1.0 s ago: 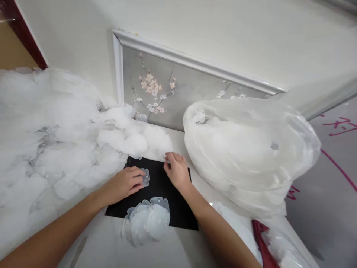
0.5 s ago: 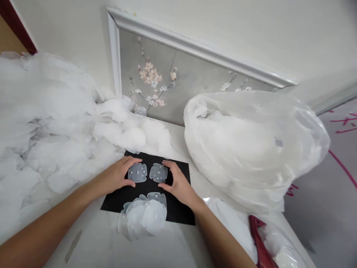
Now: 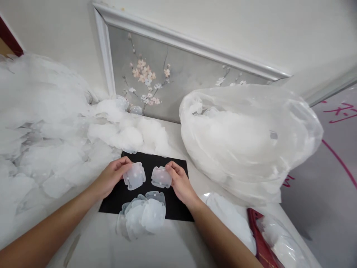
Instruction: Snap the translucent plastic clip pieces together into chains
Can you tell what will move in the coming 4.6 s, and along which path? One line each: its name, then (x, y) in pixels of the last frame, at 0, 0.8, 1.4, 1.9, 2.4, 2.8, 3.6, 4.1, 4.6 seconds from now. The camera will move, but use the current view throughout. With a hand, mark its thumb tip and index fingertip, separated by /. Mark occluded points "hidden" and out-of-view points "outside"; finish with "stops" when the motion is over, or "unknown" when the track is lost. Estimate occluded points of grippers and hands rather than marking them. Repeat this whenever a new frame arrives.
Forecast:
translucent plastic clip piece: (134, 176) (137, 169) (137, 171) hidden hidden hidden hidden hidden hidden
translucent plastic clip piece: hidden hidden hidden hidden hidden (139, 176) (135, 175) (135, 169) (135, 171)
translucent plastic clip piece: hidden hidden hidden hidden hidden (155, 172) (160, 166) (160, 167) (158, 168)
left hand: (134, 165)/(131, 171) (129, 157)/(137, 160) (129, 158)/(138, 162) (129, 187)/(131, 194) (104, 153)/(104, 156) (136, 184)/(141, 182) (135, 173)/(139, 166) (134, 159)/(134, 161) (130, 155)/(138, 160)
right hand: (165, 165)/(167, 172) (173, 158)/(164, 165) (172, 160)/(164, 167) (164, 178)/(161, 186) (162, 153)/(161, 156) (161, 165)/(162, 166) (175, 157)/(167, 160) (174, 157)/(165, 161) (164, 179)/(165, 160)

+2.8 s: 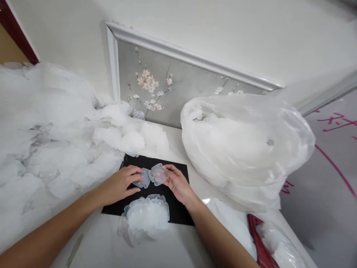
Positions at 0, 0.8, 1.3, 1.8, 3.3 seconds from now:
translucent plastic clip piece: (142, 178) (138, 177) (139, 171) stops
translucent plastic clip piece: (158, 174) (163, 169) stops
left hand: (139, 186)/(144, 184) (138, 175)/(143, 168) (138, 161)/(138, 163) (134, 157)/(141, 163) (136, 174)/(140, 161)
right hand: (164, 168)/(164, 169) (177, 160)/(169, 163) (176, 161)/(168, 164) (167, 181)/(167, 163) (163, 174)/(162, 170)

